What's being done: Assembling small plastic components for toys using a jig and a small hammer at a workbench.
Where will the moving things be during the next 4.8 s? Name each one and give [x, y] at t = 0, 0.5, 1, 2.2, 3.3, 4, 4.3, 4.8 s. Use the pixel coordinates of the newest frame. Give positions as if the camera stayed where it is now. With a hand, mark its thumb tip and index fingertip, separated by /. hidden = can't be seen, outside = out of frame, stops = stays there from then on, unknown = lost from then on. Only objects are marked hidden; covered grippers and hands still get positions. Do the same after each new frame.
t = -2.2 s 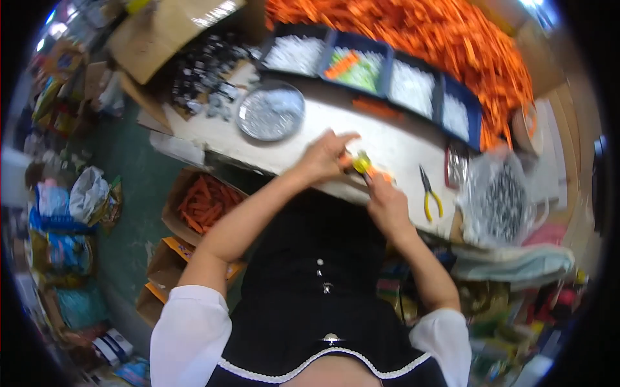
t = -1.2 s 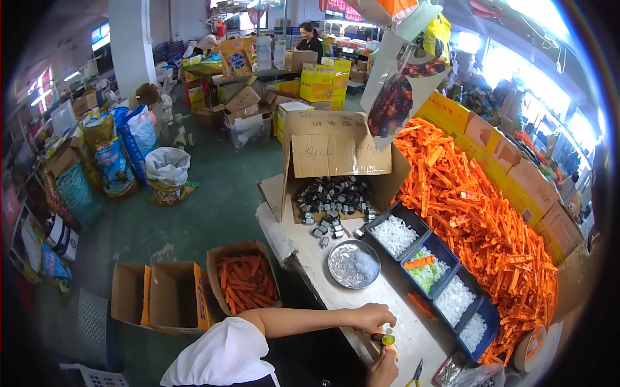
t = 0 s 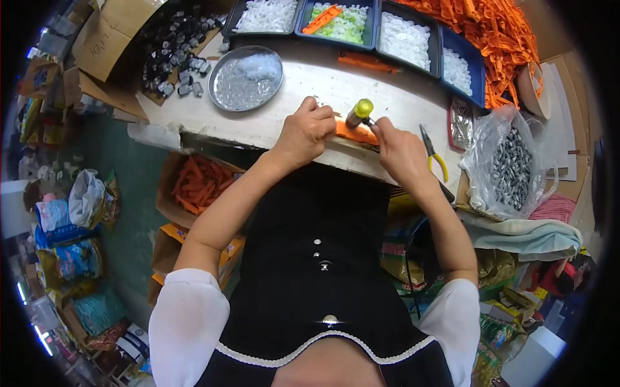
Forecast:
small yellow-tipped hammer: [389, 143] [382, 108] [383, 123] [431, 152] stops
assembled orange plastic toy: [353, 133] [342, 127] [341, 124] hidden hidden hidden hidden hidden
orange plastic toy half-shell: [322, 19] [322, 19] [322, 19] [311, 28] [359, 131] [346, 129] stops
small gray and black block: hidden hidden hidden hidden [206, 77] [259, 95] [284, 105] [324, 124]
left hand: [325, 132]/[327, 131] [354, 161]/[361, 150] [353, 161]/[363, 148] [214, 81]/[213, 77] [210, 80]/[207, 75] [335, 114]/[324, 113] [332, 115]/[319, 112] [328, 114]/[320, 114]
right hand: [380, 122]/[384, 123] [362, 102]/[371, 104] [360, 109]/[370, 112] [317, 10]/[326, 10] [327, 141]/[324, 114] [356, 132]/[355, 121] [354, 132]/[355, 120] unknown

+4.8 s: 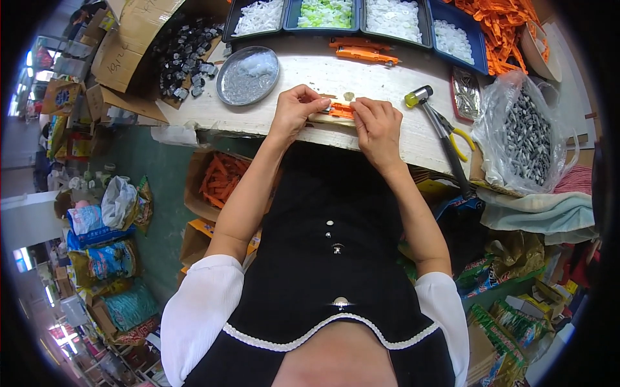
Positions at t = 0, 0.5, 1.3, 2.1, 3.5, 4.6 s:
small white plastic gear: hidden hidden hidden [320, 39] [337, 111] [344, 128]
left hand: [329, 99]/[322, 101] [325, 103]/[320, 101] [328, 17]/[323, 14] [313, 38]/[335, 37] [334, 113]/[343, 105] [343, 131]/[347, 111]

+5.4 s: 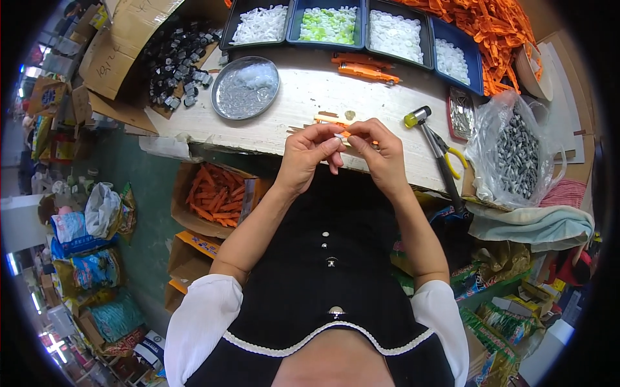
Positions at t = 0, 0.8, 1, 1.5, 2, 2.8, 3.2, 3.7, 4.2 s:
small white plastic gear: [340, 138] [334, 124] hidden hidden hidden hidden hidden hidden hidden
white plastic gear wheel: hidden hidden hidden hidden hidden [395, 81] [367, 139] [358, 145] [349, 141]
left hand: [336, 141]/[342, 131] [332, 125]/[334, 118] [332, 125]/[335, 117] [349, 110]/[343, 103] [391, 45]/[390, 43] [394, 71]/[393, 69] [361, 143]/[361, 139] [354, 151]/[355, 144] [344, 144]/[346, 140]
right hand: [351, 140]/[348, 133] [344, 130]/[345, 126] [345, 128]/[344, 126] [401, 124]/[403, 120] [419, 128]/[420, 128] [421, 112]/[418, 117] [373, 120]/[371, 128] [358, 123]/[359, 135] [351, 127]/[350, 137]

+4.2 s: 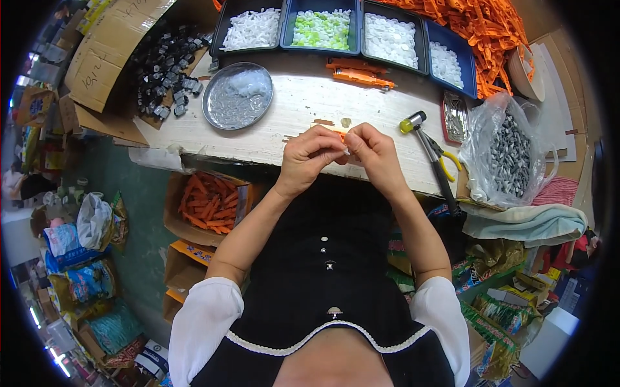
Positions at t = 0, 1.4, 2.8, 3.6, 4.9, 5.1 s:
small white plastic cam: hidden hidden hidden [374, 158] [358, 154] [355, 148]
left hand: [341, 153]/[344, 149] [334, 149]/[335, 138] [453, 93]/[445, 104] [369, 159]/[372, 153] [350, 155]/[354, 150] [347, 151]/[349, 145]
right hand: [348, 135]/[347, 145] [376, 137]/[369, 128] [455, 128]/[452, 124] [391, 159]/[389, 154] [372, 155]/[364, 146] [370, 154]/[371, 148]

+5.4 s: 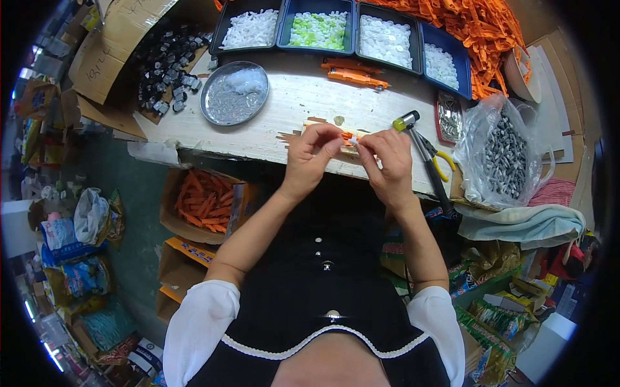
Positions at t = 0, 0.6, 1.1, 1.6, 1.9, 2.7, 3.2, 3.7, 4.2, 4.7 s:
white plastic rod: hidden hidden hidden hidden hidden hidden hidden hidden [237, 59] [258, 75]
left hand: [337, 140]/[337, 132] [334, 142]/[333, 140] [332, 143]/[333, 140] [332, 142]/[333, 139] [334, 141]/[336, 135] [336, 143]/[336, 137] [335, 143]/[335, 140] [259, 41]/[255, 38] [230, 65]/[230, 58] [223, 84]/[226, 78]
right hand: [361, 148]/[363, 145] [350, 139]/[352, 137] [347, 140]/[350, 136] [343, 143]/[347, 137] [356, 136]/[357, 132] [445, 150]/[446, 146] [491, 157]/[494, 156] [486, 163]/[488, 153] [487, 151]/[488, 147] [503, 149]/[502, 147]

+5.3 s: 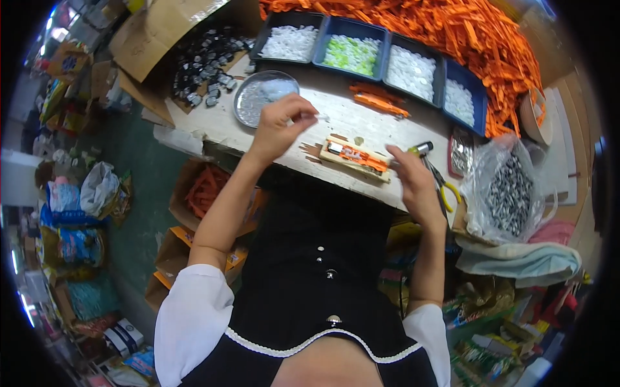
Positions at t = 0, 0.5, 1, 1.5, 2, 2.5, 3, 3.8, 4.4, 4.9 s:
white plastic rod: [321, 117] [357, 157] [357, 157] [356, 165] [361, 156] [360, 156] [359, 156] [361, 158] stops
left hand: [310, 119]/[311, 113] [344, 159]/[351, 155] [345, 159]/[354, 157] [349, 165]/[352, 162] [353, 160]/[356, 152] [357, 161]/[358, 151] [357, 161]/[357, 151] [354, 162]/[355, 160] [353, 160]/[354, 158] [349, 165]/[351, 161]
right hand: [401, 170]/[394, 152] [374, 168]/[372, 155] [369, 166]/[369, 157] [366, 173]/[366, 160] [386, 169]/[385, 156] [382, 168]/[383, 158] [379, 168]/[381, 159] [385, 171]/[383, 160] [389, 174]/[381, 164] [490, 86]/[494, 83]

